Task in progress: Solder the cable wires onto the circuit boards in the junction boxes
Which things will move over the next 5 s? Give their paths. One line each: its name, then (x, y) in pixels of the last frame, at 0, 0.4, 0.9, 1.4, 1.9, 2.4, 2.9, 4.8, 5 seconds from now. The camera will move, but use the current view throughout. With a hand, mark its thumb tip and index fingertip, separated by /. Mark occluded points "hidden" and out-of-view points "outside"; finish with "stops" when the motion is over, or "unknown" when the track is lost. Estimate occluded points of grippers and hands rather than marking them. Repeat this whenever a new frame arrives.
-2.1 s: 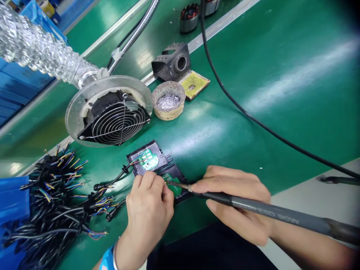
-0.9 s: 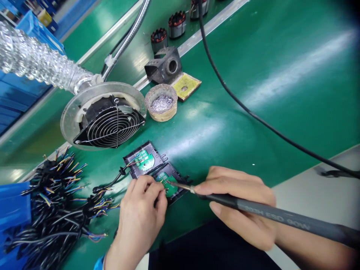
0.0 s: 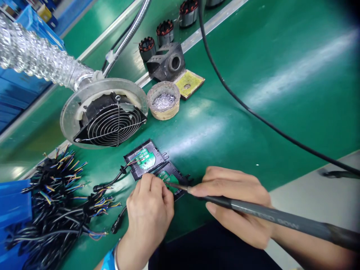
soldering iron: (247, 208) (262, 211) (232, 211) (213, 198) (210, 204) (183, 206) (185, 206) (181, 212) (189, 194)
black junction box with circuit board: (170, 181) (171, 181) (168, 184) (166, 184) (179, 185) (149, 182) (149, 174) (143, 186) (143, 185)
black junction box with circuit board: (145, 159) (145, 159) (145, 159) (141, 161) (177, 228) (171, 219) (167, 213) (168, 210) (168, 210)
bundled black power cord: hidden hidden hidden hidden hidden hidden hidden outside (52, 233)
short black connector cable: (118, 221) (118, 223) (127, 204) (134, 188) (151, 210) (89, 245) (89, 245) (89, 245) hidden
left hand: (159, 185)/(162, 190) (159, 185)/(162, 190) (157, 198)/(156, 185) (122, 185)/(131, 166) (158, 212)/(163, 214) (141, 222)/(129, 192) (172, 237)/(161, 177) (91, 215)/(99, 196) (132, 187)/(137, 183)
right hand: (211, 199)/(192, 194) (222, 200)/(201, 194) (197, 192)/(187, 182) (186, 173)/(175, 163) (179, 174)/(168, 168) (171, 192)/(156, 196) (166, 193)/(156, 188) (160, 196)/(150, 193) (158, 184)/(154, 173)

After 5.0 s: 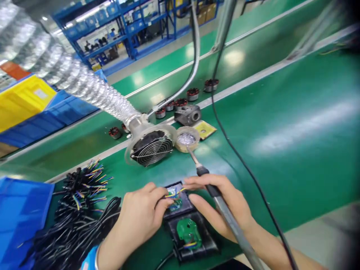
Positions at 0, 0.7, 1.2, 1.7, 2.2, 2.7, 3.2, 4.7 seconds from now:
soldering iron: (222, 204) (213, 203) (204, 207) (203, 209) (243, 192) (230, 193) (235, 188) (232, 196)
bundled black power cord: (104, 221) (112, 211) (118, 203) (118, 204) (112, 204) (114, 202) (115, 201) (118, 199)
left hand: (169, 197)/(169, 198) (180, 194)/(176, 207) (174, 185)/(170, 192) (176, 192)/(173, 199) (170, 192)/(171, 197) (170, 193)/(172, 197) (170, 192)/(172, 197) (173, 190)/(172, 194)
right hand: (193, 197)/(194, 185) (187, 189)/(185, 180) (187, 189)/(179, 182) (183, 192)/(176, 185) (220, 195)/(205, 184) (209, 195)/(194, 190) (215, 190)/(200, 185) (211, 196)/(197, 188)

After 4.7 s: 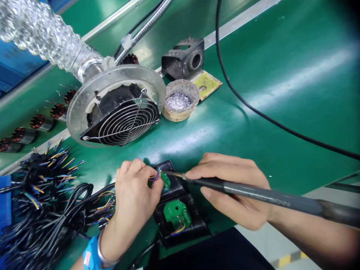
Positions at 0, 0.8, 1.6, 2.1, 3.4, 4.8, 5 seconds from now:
soldering iron: (242, 190) (258, 210) (255, 224) (240, 212) (249, 219) (202, 214) (203, 216)
bundled black power cord: (76, 204) (75, 205) (73, 207) (76, 204) (75, 204) (68, 213) (69, 211)
right hand: (207, 186)/(189, 179) (210, 183)/(207, 163) (210, 196)/(194, 181) (206, 198)/(185, 188) (213, 205)/(192, 197) (173, 183)/(161, 178) (172, 182)/(159, 177)

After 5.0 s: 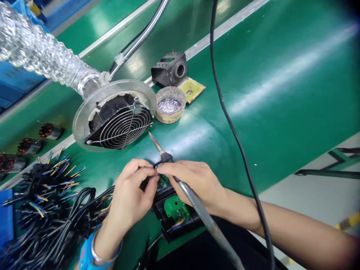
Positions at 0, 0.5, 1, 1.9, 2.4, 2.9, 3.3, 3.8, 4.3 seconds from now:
soldering iron: (196, 202) (242, 201) (233, 198) (248, 210) (243, 209) (211, 199) (241, 207) (243, 204) (236, 205)
right hand: (168, 176)/(157, 173) (204, 187)/(188, 175) (202, 187)/(185, 185) (211, 195)/(195, 190) (205, 192)/(190, 184) (182, 178)/(171, 171) (201, 188)/(188, 175) (209, 193)/(195, 187) (203, 193)/(189, 190)

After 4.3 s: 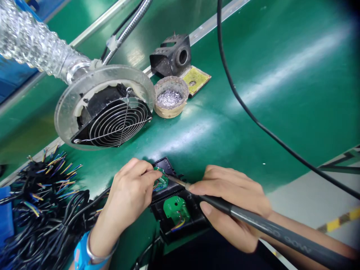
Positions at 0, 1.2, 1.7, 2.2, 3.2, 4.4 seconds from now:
soldering iron: (245, 215) (251, 151) (218, 195) (195, 228) (196, 226) (268, 252)
black junction box with circuit board: (164, 178) (161, 179) (169, 179) (162, 184) (153, 170) (152, 160)
bundled black power cord: (73, 210) (69, 222) (72, 235) (87, 222) (70, 187) (70, 187)
left hand: (152, 176)/(162, 175) (150, 179)/(160, 182) (157, 193)/(156, 196) (58, 266)/(55, 252) unknown
right hand: (206, 197)/(190, 195) (207, 130)/(195, 112) unknown

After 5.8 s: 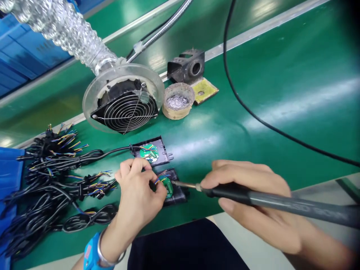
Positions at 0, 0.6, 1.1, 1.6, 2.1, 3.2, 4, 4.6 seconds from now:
soldering iron: (262, 200) (240, 190) (233, 189) (233, 190) hidden (226, 205) (238, 210) (286, 217)
bundled black power cord: (87, 219) (91, 216) (90, 216) (90, 216) (89, 217) (90, 218) (93, 214) (93, 215)
right hand: (220, 194)/(206, 193) (209, 185)/(190, 191) (204, 186)/(187, 191) (204, 185)/(186, 192) unknown

